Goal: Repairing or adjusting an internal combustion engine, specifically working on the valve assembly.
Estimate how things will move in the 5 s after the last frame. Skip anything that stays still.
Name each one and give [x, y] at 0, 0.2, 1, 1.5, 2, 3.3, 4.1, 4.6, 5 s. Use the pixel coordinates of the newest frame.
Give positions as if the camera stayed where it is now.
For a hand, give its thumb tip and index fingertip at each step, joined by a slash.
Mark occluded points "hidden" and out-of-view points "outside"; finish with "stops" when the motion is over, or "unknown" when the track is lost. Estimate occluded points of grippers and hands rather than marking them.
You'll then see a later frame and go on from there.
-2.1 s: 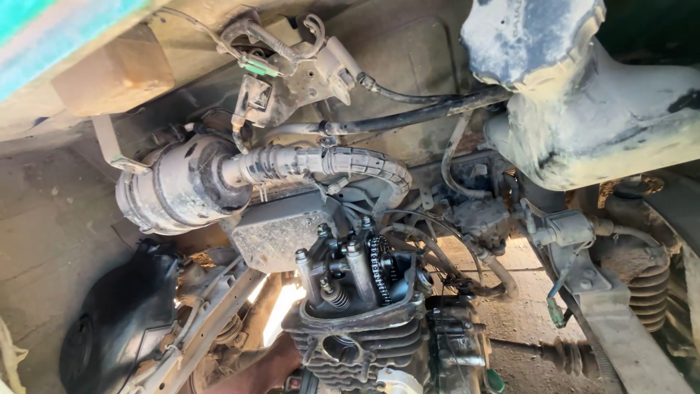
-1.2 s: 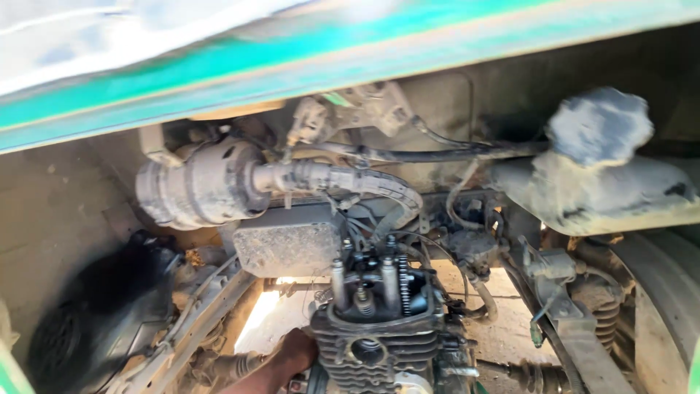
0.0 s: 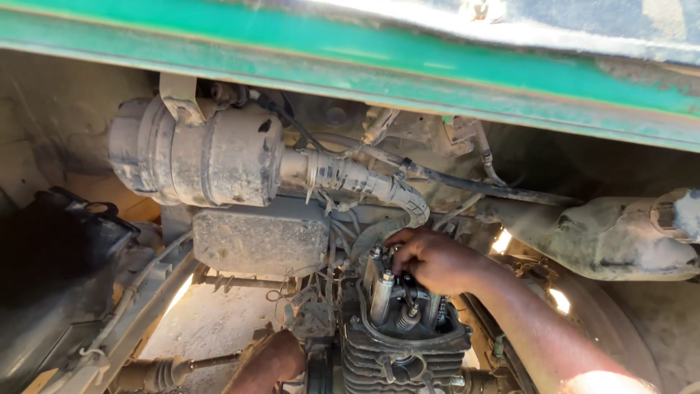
left hand: [294, 360]/[287, 356] [291, 362]/[282, 355] [286, 365]/[292, 345] [292, 364]/[293, 349] [292, 363]/[293, 343] [297, 349]/[299, 334] [292, 349]/[297, 331] stops
right hand: [408, 271]/[395, 276] [406, 265]/[392, 271] [400, 266]/[393, 271] [415, 260]/[411, 250] [407, 302]/[419, 304] [413, 303]/[427, 300] [405, 301]/[415, 298] [422, 298]/[410, 290] [428, 301]/[410, 289]

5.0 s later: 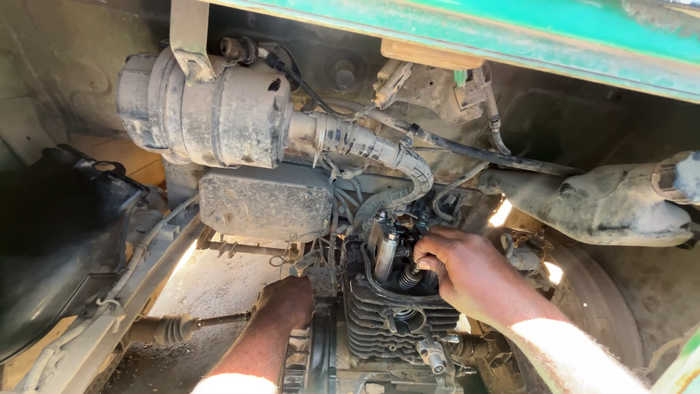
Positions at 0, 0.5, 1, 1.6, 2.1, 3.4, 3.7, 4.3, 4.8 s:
right hand: [435, 267]/[417, 256] [411, 274]/[424, 277] [415, 267]/[430, 268] [411, 269]/[419, 273] [413, 269]/[417, 265] [404, 266]/[414, 264] [411, 267]/[416, 260] [406, 268]/[418, 273] [401, 272]/[423, 264]

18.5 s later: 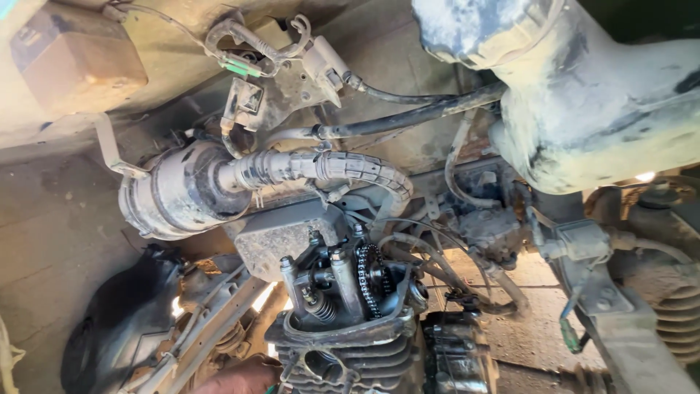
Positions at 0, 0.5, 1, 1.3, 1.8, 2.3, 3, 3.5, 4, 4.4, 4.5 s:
teal-handled long-nose pliers: [271, 387] [273, 378] [290, 340] [275, 336] [257, 337] [156, 393] [125, 383] [192, 371] [179, 342] [175, 351] [166, 354]
small steel open-end wrench: hidden hidden hidden hidden hidden outside outside outside outside [281, 320] [286, 312]
left hand: [270, 393]/[284, 382] [300, 361]/[285, 385] [279, 337]/[282, 345] [260, 349]/[270, 341] [254, 315]/[261, 315] outside outside/[137, 370] outside/[193, 344] [151, 384]/[175, 348] outside/[169, 365] outside/[160, 366]

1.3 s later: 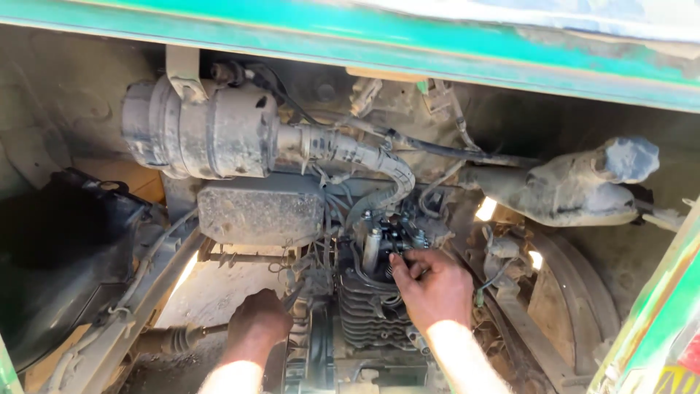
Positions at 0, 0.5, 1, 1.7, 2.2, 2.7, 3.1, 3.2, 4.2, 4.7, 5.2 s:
teal-handled long-nose pliers: [288, 300] [249, 305] [255, 337] [234, 325] [290, 314] [338, 277] [338, 284] [337, 284] [341, 291] [347, 294] [351, 298]
small steel open-end wrench: hidden hidden outside outside outside [400, 362] [421, 264] [420, 260] [406, 256] [405, 259] [405, 266]
left hand: [277, 311]/[273, 306] [249, 282]/[254, 283] [276, 337]/[278, 337] [248, 334]/[244, 311] [276, 354]/[279, 293] [306, 314]/[322, 284] [301, 338]/[319, 298] [303, 338]/[317, 298] [317, 347]/[313, 312] [319, 338]/[317, 310] [325, 349]/[320, 330]
right hand: [394, 259]/[410, 258] [387, 276]/[399, 279] outside outside unknown

